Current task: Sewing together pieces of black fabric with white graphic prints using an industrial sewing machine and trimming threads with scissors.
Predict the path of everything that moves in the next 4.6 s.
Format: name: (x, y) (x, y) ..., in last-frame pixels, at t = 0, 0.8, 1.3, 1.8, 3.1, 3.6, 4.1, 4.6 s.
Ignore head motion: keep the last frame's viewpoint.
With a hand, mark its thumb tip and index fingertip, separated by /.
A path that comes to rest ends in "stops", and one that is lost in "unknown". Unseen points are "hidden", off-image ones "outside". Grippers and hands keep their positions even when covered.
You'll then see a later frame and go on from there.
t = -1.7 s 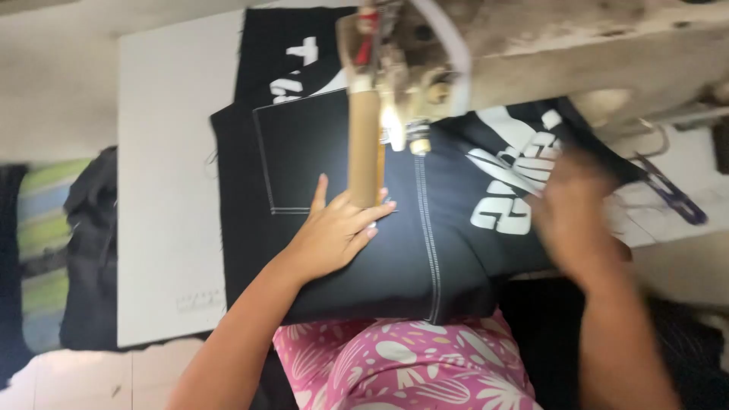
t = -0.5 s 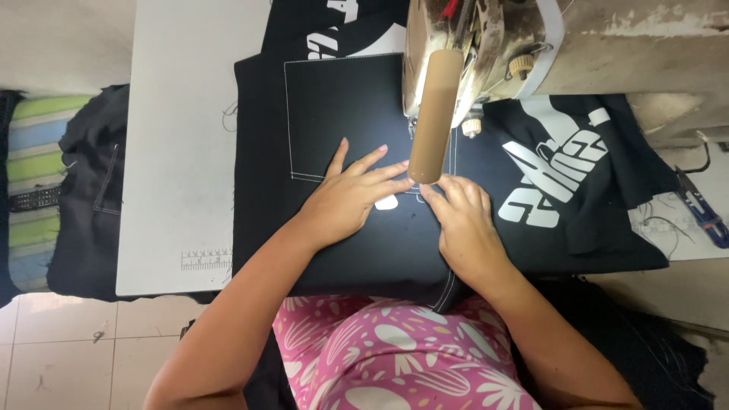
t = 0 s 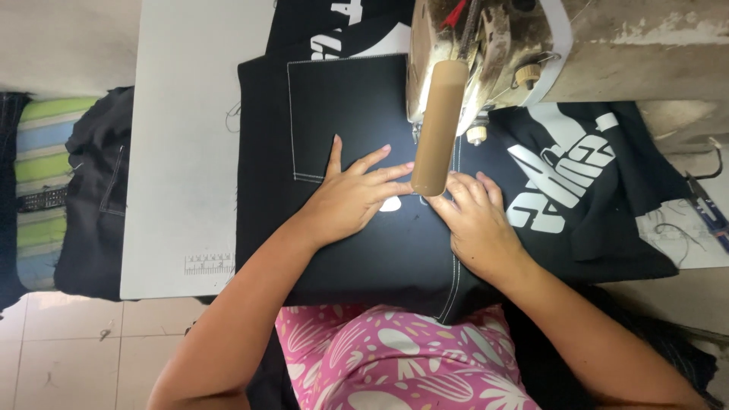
left hand: (385, 197)/(413, 191) (382, 204)/(414, 190) (394, 209)/(413, 181) (397, 214)/(419, 193) (395, 214)/(416, 198) (300, 172)/(307, 145) (380, 214)/(414, 198) (351, 192)/(369, 176)

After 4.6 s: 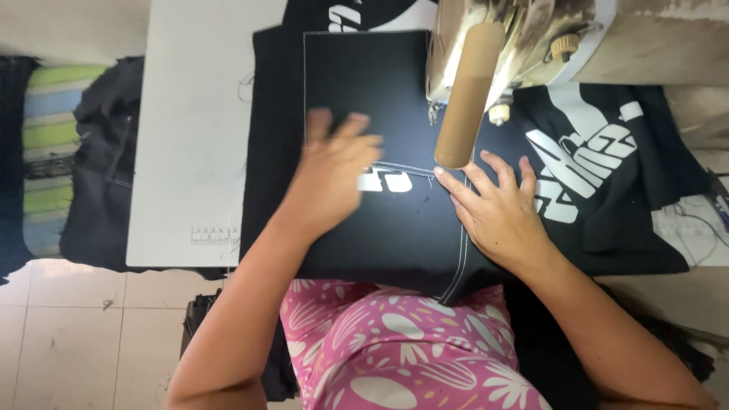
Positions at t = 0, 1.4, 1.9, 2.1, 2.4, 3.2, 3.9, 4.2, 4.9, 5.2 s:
black fabric with white prints and pocket: (382, 100) (367, 54) (372, 46) (374, 43) (373, 42) (346, 154) (356, 195) stops
left hand: (362, 170)/(381, 155) (405, 154)/(424, 127) (409, 142)/(426, 116) (409, 142)/(427, 116) (409, 139)/(425, 113) (351, 170)/(329, 165) (416, 180)/(430, 139) (418, 178)/(430, 137) (375, 111)/(393, 77) (362, 108)/(375, 74)
right hand: (456, 201)/(440, 175) (656, 124)/(656, 99) (712, 196)/(696, 159) unknown

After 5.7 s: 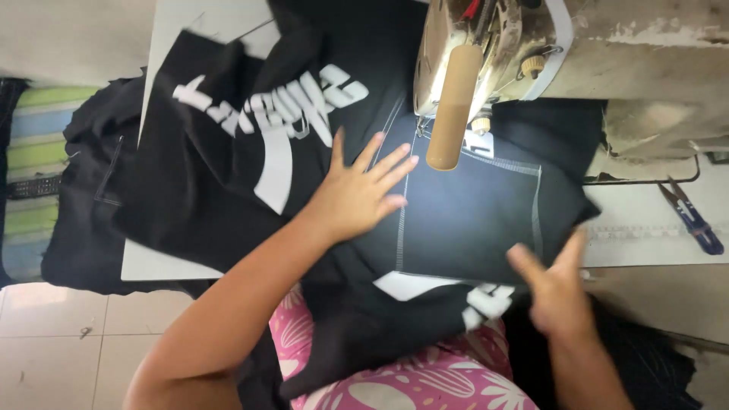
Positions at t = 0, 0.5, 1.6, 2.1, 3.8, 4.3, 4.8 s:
black fabric with white prints and pocket: (465, 211) (483, 201) (481, 189) (477, 154) (467, 91) (455, 99) (451, 88)
left hand: (408, 203)/(419, 160) (426, 211)/(430, 164) (399, 253)/(427, 236) (401, 219)/(424, 207) (432, 219)/(424, 176) (418, 207)/(398, 162) (413, 196)/(390, 154)

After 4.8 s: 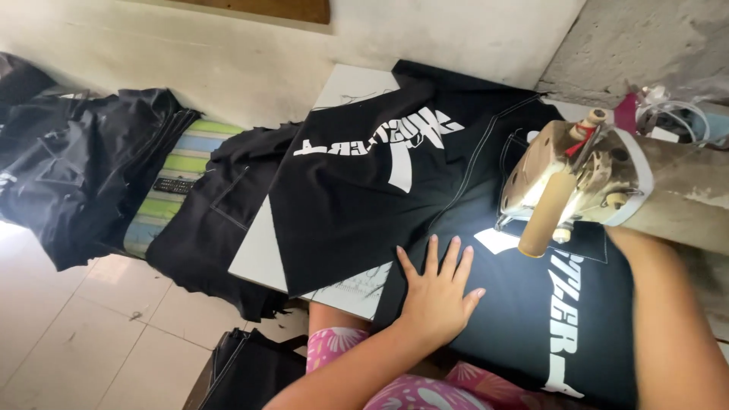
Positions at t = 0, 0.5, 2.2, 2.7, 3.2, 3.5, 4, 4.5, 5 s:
black fabric with white prints and pocket: (535, 211) (547, 292) (553, 240) (530, 220) (527, 214) (538, 224) (545, 302) (561, 297) (560, 285)
left hand: (482, 292)/(470, 250) (437, 234)/(447, 224) (474, 261)/(495, 257) (476, 246)/(495, 244) (478, 245)/(493, 242) (473, 251)/(480, 239) (454, 201)/(497, 187) (465, 339)/(497, 333) (455, 315)/(494, 321)
right hand: (630, 50)/(619, 48) (622, 356)/(621, 334) outside/(722, 285) unknown

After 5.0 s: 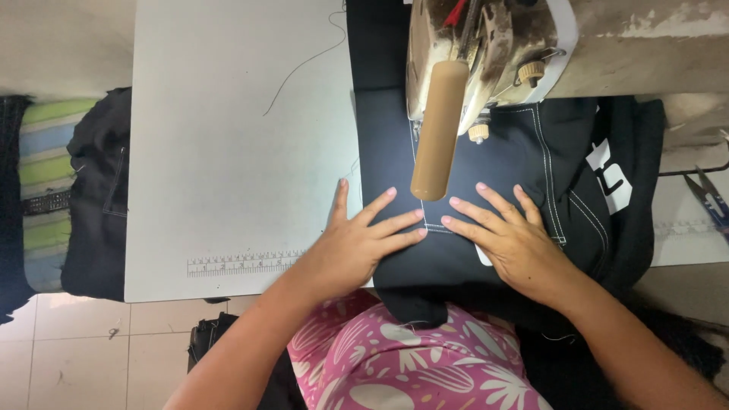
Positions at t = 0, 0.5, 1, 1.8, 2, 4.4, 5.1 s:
black fabric with white prints and pocket: (484, 169) (474, 132) (458, 111) (476, 108) (475, 105) (249, 121) (278, 237)
blue thread snips: (712, 205) (712, 205) (712, 205) (712, 205) (712, 205) (712, 205) (547, 222)
left hand: (382, 244)/(424, 235) (381, 197)/(406, 197) (379, 160)/(401, 164) (425, 82)/(440, 35) (423, 75)/(435, 38) (251, 121)/(216, 95) (367, 213)/(372, 230)
right hand: (478, 241)/(445, 224) (465, 200)/(448, 189) (465, 161)/(435, 148) unknown

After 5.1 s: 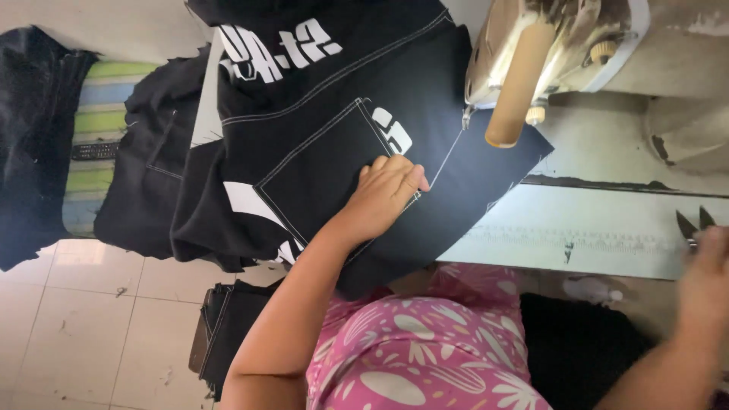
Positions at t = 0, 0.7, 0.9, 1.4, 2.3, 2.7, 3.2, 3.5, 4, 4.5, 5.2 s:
black fabric with white prints and pocket: (333, 182) (331, 180) (333, 177) (335, 176) (337, 174) (337, 175) (264, 154) (329, 191) (330, 203) (344, 180) (351, 129)
blue thread snips: (584, 206) (446, 203) (444, 202) (451, 203) (450, 205) (438, 198) (523, 183) (430, 207) (421, 209) (611, 179) (641, 189)
left hand: (421, 169)/(418, 192) (395, 149)/(411, 171) (393, 151)/(408, 170) (429, 197)/(425, 196) (402, 201)/(394, 191) (403, 201)/(392, 193) (360, 141)/(365, 112) (352, 171)/(368, 173) (348, 189)/(371, 195) (390, 177)/(403, 142) (411, 74)/(414, 46)

